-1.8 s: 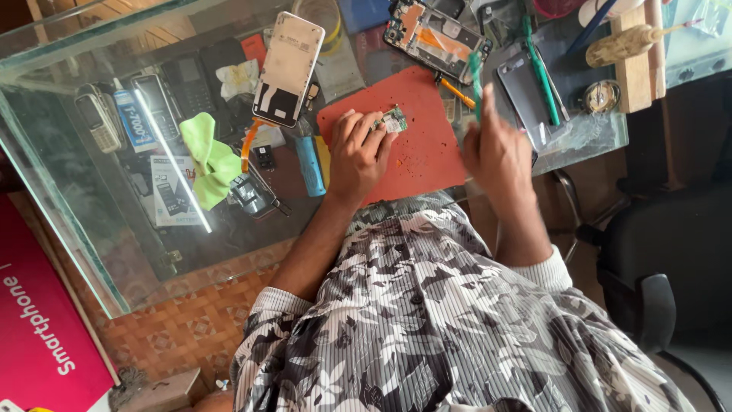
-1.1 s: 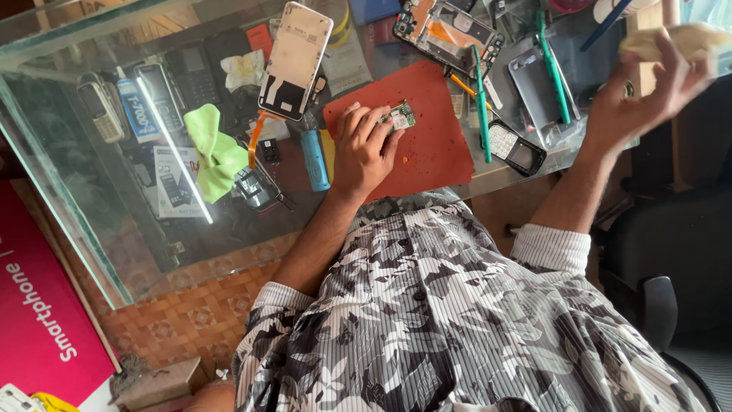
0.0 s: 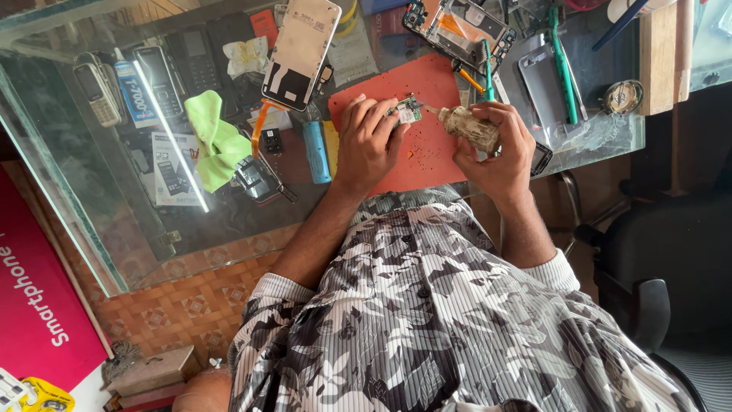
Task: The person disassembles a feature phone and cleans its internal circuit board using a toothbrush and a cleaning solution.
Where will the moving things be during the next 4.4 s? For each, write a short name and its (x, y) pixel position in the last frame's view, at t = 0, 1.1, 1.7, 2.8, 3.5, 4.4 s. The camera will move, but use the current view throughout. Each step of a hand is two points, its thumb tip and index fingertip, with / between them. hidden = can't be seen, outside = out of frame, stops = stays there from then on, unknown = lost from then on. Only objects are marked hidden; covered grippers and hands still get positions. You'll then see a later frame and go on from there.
squeeze bottle with thin nozzle: (469, 127) (477, 132) (475, 138) (459, 137) (636, 79) (649, 44)
right hand: (467, 140)/(480, 113) (472, 144)/(487, 116) (468, 148)/(484, 121) (449, 146)/(463, 120) (622, 99)/(664, 84) (490, 107)/(506, 102)

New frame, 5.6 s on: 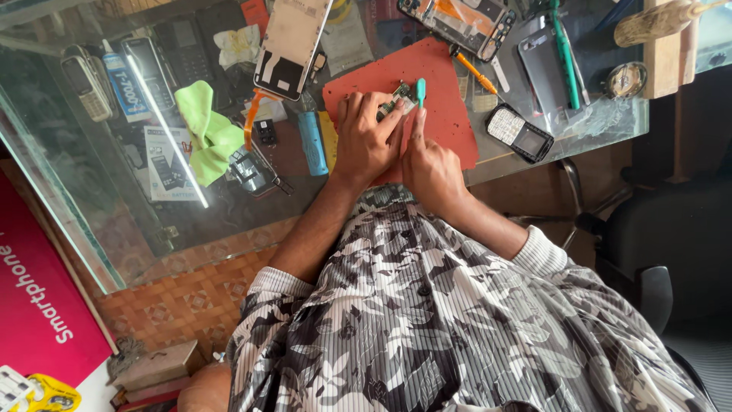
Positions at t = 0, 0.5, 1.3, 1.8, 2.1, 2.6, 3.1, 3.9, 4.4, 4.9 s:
green toothbrush: (420, 112) (417, 117) (422, 109) (439, 108) (443, 114) (434, 124) (430, 132) (428, 129) (415, 127) (412, 134)
green phone circuit board: (396, 103) (396, 104) (398, 102) (397, 101) (397, 104) (401, 106) (397, 105) (398, 119) (394, 116) (395, 123)
right hand: (407, 154)/(428, 111) (402, 163)/(423, 114) (416, 149)/(426, 102) (457, 132)/(428, 93) (458, 137)/(429, 98) (445, 145)/(419, 108) (436, 154)/(413, 117) (424, 159)/(422, 110) (407, 160)/(410, 108) (406, 166)/(410, 117)

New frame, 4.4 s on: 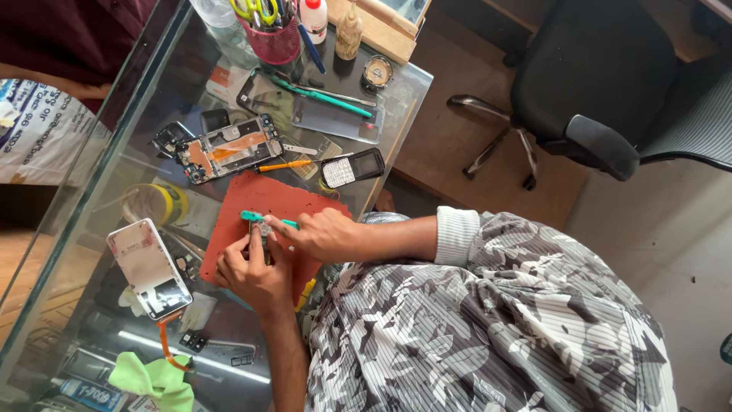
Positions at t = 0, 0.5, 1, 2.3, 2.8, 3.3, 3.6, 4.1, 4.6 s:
green toothbrush: (286, 223) (289, 229) (296, 229) (301, 228) (300, 224) (310, 213) (289, 218) (295, 213) (286, 215)
right hand: (304, 246)/(270, 216) (308, 250)/(276, 220) (316, 249)/(279, 219) (317, 246)/(281, 215) (317, 237)/(281, 211) (328, 224)/(288, 201) (316, 237)/(283, 210) (323, 244)/(294, 211) (310, 243)/(284, 209)

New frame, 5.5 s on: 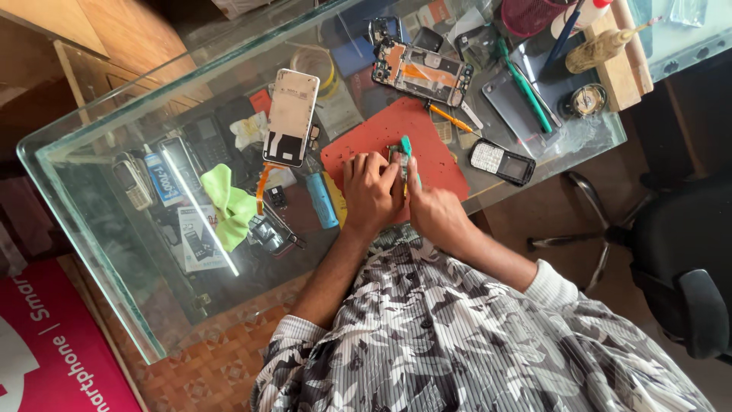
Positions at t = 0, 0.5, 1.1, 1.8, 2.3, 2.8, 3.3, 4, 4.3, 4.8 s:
green toothbrush: (412, 167) (415, 162) (415, 166) (431, 171) (429, 180) (428, 180) (425, 184) (426, 181) (437, 169) (432, 182)
left hand: (401, 168)/(395, 168) (407, 172)/(394, 152) (406, 171)/(393, 153) (398, 173)/(393, 164) (396, 176)/(393, 169) (406, 178)/(401, 170) (408, 180)/(402, 173) (411, 179)/(406, 172) (412, 175)/(404, 169) (412, 170)/(404, 164)
right hand: (415, 200)/(417, 154) (422, 197)/(420, 155) (425, 203)/(419, 160) (447, 191)/(416, 157) (443, 200)/(413, 167) (439, 213)/(419, 166) (427, 215)/(419, 166) (431, 213)/(424, 162) (443, 209)/(434, 158) (433, 211)/(429, 163)

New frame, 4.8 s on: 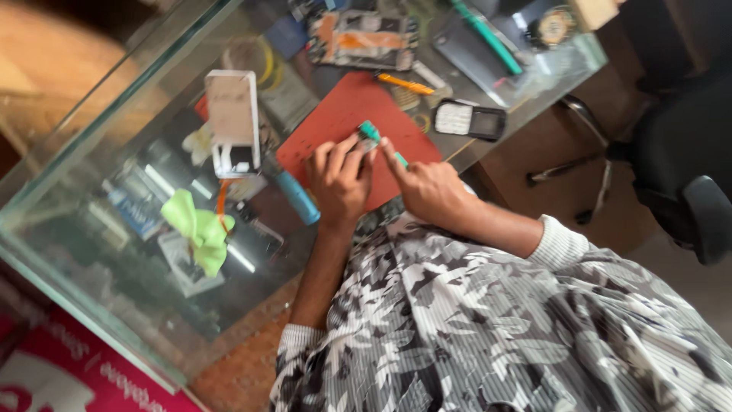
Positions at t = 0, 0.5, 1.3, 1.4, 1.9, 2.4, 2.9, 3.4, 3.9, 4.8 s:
green toothbrush: (397, 157) (395, 155) (400, 163) (403, 158) (392, 143) (375, 135) (373, 130) (382, 126) (375, 135) (377, 133)
green phone circuit board: (363, 149) (365, 147) (365, 152) (365, 150) (367, 145) (346, 139) stops
left hand: (372, 151)/(362, 146) (371, 153)/(362, 148) (372, 153)/(361, 148) (372, 153)/(361, 148) (373, 146)/(361, 134) (356, 146)/(348, 135) (357, 144)/(348, 135) (357, 143)/(348, 133) stops
right hand: (406, 185)/(388, 138) (405, 192)/(387, 135) (411, 194)/(393, 141) (413, 195)/(395, 141) (404, 175)/(388, 128) (401, 163)/(373, 126) (400, 162)/(373, 125) (402, 161)/(379, 122) (398, 167)/(372, 128) (401, 164)/(377, 127)

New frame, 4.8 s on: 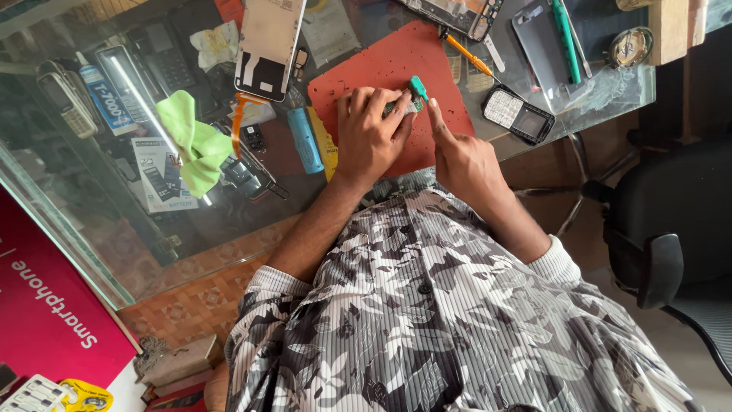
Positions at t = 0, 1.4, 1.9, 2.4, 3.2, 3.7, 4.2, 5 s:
green toothbrush: (432, 109) (443, 114) (415, 106) (411, 96) (415, 113) (440, 102) (436, 101) (446, 106)
green phone circuit board: (406, 103) (397, 98) (393, 95) (393, 92) (396, 96) stops
left hand: (411, 114)/(406, 93) (408, 108)/(392, 82) (397, 110)/(389, 80) (396, 108)/(388, 80) (390, 109)/(391, 83) (401, 113)/(395, 85) (398, 115)/(401, 90) (396, 113)/(402, 89)
right hand: (443, 150)/(436, 103) (443, 155)/(447, 105) (417, 146)/(423, 96) (407, 141)/(418, 89) (407, 147)/(421, 93) (447, 146)/(441, 94) (455, 135)/(434, 86) (457, 138)/(440, 90)

